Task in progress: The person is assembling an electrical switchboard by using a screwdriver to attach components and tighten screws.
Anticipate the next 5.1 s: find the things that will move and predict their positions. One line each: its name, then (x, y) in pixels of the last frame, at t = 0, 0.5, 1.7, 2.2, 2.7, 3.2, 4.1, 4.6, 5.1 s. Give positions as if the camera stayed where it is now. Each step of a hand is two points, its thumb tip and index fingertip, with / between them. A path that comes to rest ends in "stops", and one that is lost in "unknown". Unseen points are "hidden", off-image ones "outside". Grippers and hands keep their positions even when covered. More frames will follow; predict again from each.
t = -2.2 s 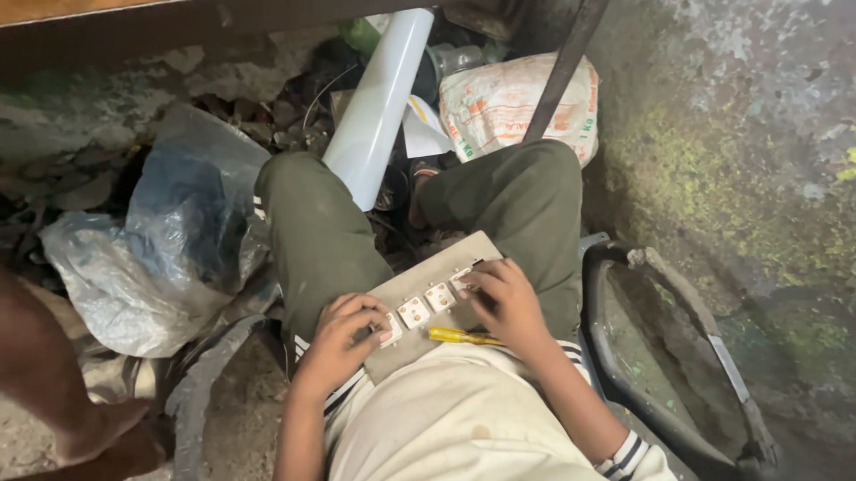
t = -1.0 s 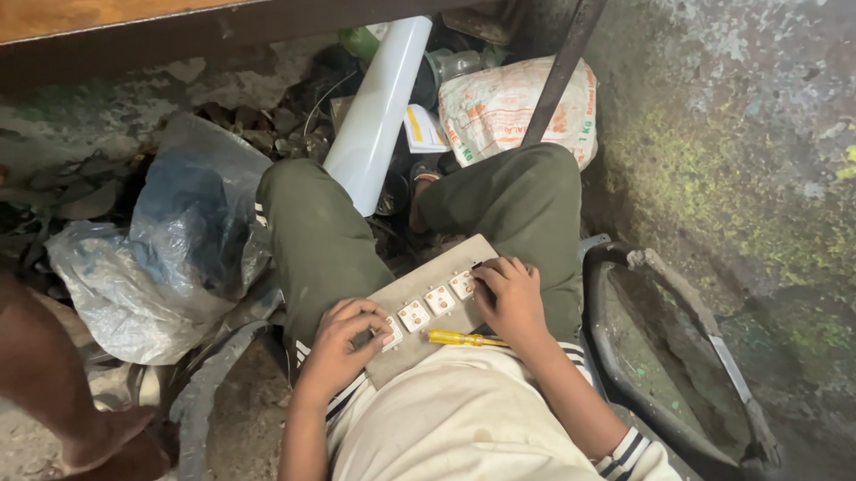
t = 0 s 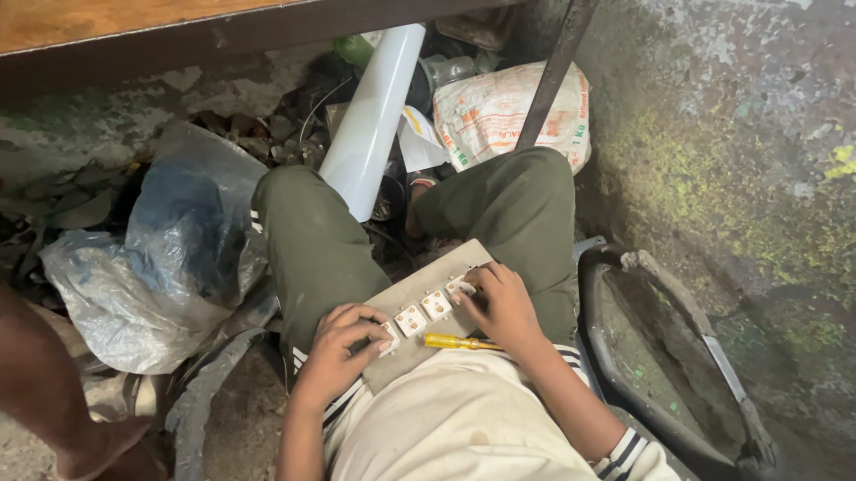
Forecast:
left hand: (385, 349)/(385, 338) (385, 350)/(383, 338) (381, 352)/(377, 333) (370, 340)/(369, 330) (371, 340)/(367, 330) (371, 341)/(367, 332) (373, 341)/(375, 332) (374, 338)/(368, 330) (374, 338)/(367, 331)
right hand: (460, 298)/(467, 284) (462, 297)/(468, 288) (455, 309)/(460, 290) (450, 318)/(451, 307) (450, 329)/(433, 314) (440, 328)/(447, 315) (447, 320)/(437, 309) stops

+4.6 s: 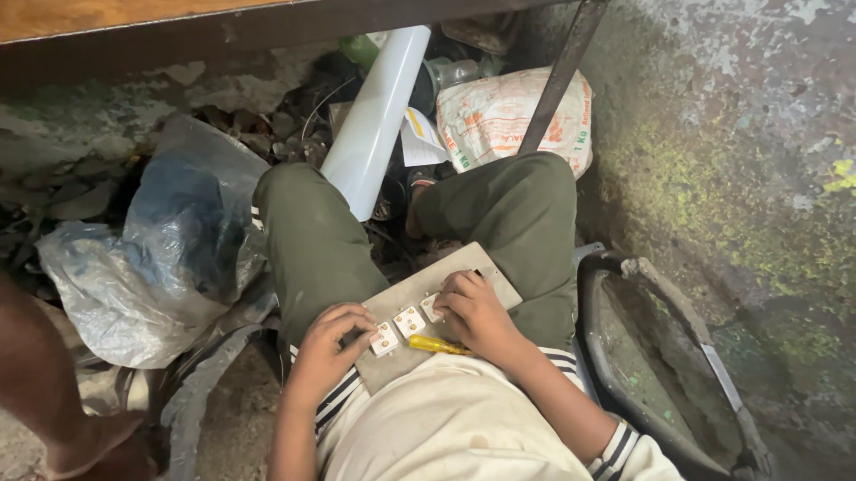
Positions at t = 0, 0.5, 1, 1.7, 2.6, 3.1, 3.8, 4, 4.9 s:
left hand: (376, 338)/(370, 330) (375, 337)/(368, 330) (374, 340)/(371, 331) (377, 337)/(368, 329) (400, 337)/(386, 329) (394, 342)/(387, 334) stops

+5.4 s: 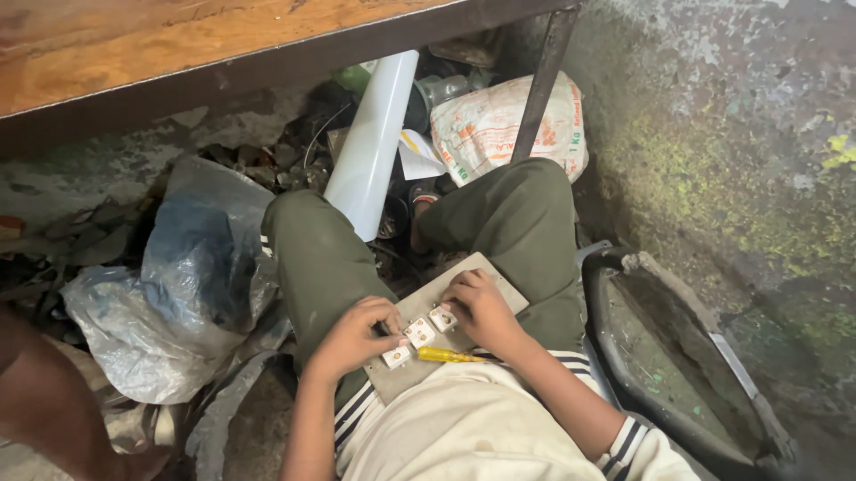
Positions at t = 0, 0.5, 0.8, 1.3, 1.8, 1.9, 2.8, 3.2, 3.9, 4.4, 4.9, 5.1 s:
left hand: (405, 344)/(388, 336) (405, 343)/(388, 335) (406, 343)/(389, 335) (406, 342)/(388, 334) (420, 330)/(413, 310) (426, 324)/(425, 314) (423, 328)/(418, 323) (424, 328)/(413, 322) (424, 329)/(420, 309) (423, 324)/(416, 315) stops
right hand: (447, 308)/(445, 301) (443, 310)/(446, 302) (448, 313)/(447, 309) (447, 313)/(446, 303) (445, 315)/(445, 306) (448, 318)/(442, 308) (454, 304)/(458, 297) (452, 305)/(454, 289) (471, 296)/(467, 286) (470, 296)/(465, 284) (472, 297)/(466, 294) (467, 296)/(464, 282)

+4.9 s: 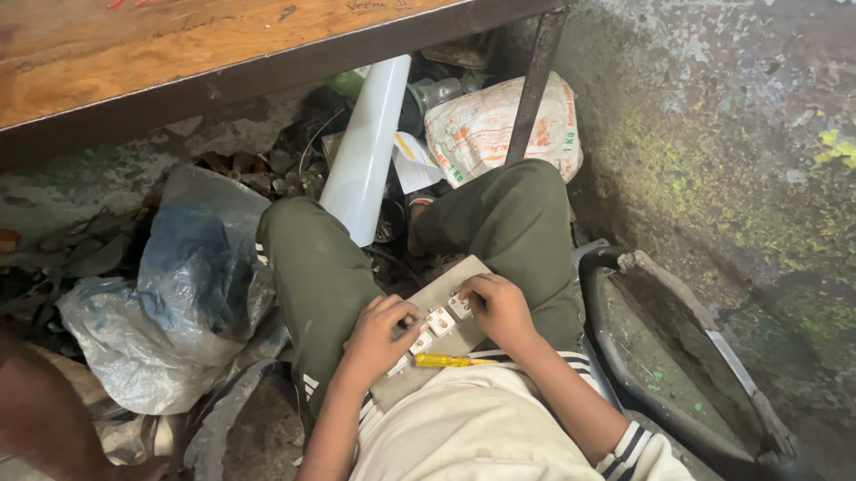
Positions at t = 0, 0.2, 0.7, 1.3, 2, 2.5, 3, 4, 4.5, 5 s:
left hand: (424, 327)/(415, 321) (425, 332)/(420, 321) (426, 329)/(416, 324) (433, 324)/(429, 318) (431, 325)/(425, 297) (429, 326)/(404, 335) (434, 344)/(426, 330) (428, 314)/(418, 304) (410, 331)/(405, 320) (415, 335)/(416, 325)
right hand: (472, 299)/(466, 297) (467, 299)/(464, 285) (468, 299)/(460, 291) (464, 300)/(460, 292) (439, 322)/(434, 299) (443, 339)/(438, 316) (445, 338)/(439, 324) (443, 337)/(440, 325) (447, 321)/(446, 314) (450, 315)/(445, 308)

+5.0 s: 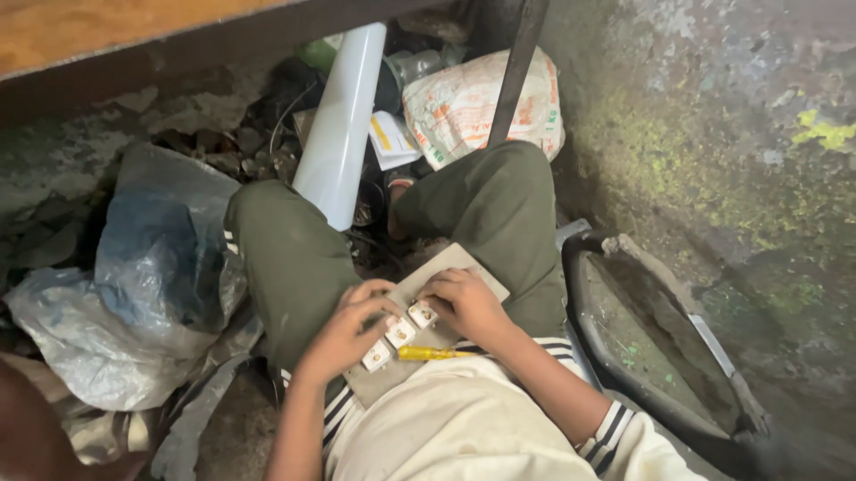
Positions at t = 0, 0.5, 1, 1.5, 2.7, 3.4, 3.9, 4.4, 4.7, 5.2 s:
right hand: (429, 304)/(424, 297) (424, 310)/(424, 304) (422, 312)/(425, 303) (420, 312)/(428, 304) (441, 301)/(439, 291) (435, 298)/(439, 290) (432, 297)/(440, 291) (434, 294)/(443, 289) (440, 299)/(437, 290) (434, 301)/(435, 291)

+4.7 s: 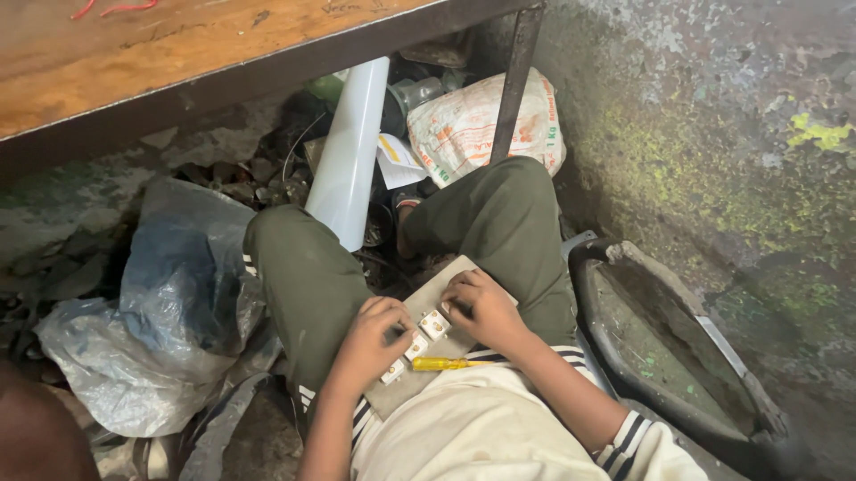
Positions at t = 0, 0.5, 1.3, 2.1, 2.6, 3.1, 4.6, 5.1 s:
left hand: (414, 338)/(405, 330) (419, 334)/(417, 326) (425, 328)/(426, 317) (430, 321)/(427, 310) (431, 321)/(431, 308) (429, 320)/(431, 309) (434, 316)/(423, 315) (436, 317)/(422, 314)

